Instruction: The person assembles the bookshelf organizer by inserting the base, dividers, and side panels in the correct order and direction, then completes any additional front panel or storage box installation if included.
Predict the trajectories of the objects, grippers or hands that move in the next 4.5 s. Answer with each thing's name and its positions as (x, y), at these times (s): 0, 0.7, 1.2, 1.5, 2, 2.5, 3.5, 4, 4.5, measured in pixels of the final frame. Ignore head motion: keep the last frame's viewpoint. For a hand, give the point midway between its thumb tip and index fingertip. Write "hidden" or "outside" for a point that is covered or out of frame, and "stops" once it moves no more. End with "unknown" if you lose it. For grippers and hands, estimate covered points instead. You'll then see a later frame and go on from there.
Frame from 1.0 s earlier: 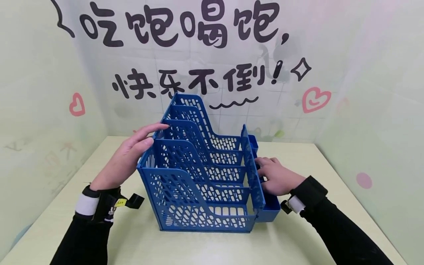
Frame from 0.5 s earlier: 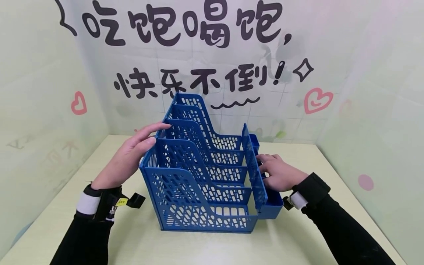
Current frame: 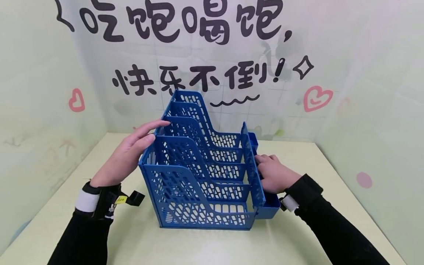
blue mesh file organizer: (197, 170) (194, 169) (194, 169) (194, 169) (196, 169) (193, 162) (221, 145) (220, 144) (224, 144)
blue front panel with storage boxes: (256, 175) (253, 188) (253, 188) (254, 188) (254, 187) (243, 193) (221, 204) (223, 203) (223, 201)
left hand: (156, 130) (156, 128) (156, 128) (155, 128) (153, 135) (135, 127) (180, 152) (203, 188) (187, 190)
right hand: (245, 181) (239, 191) (240, 191) unknown

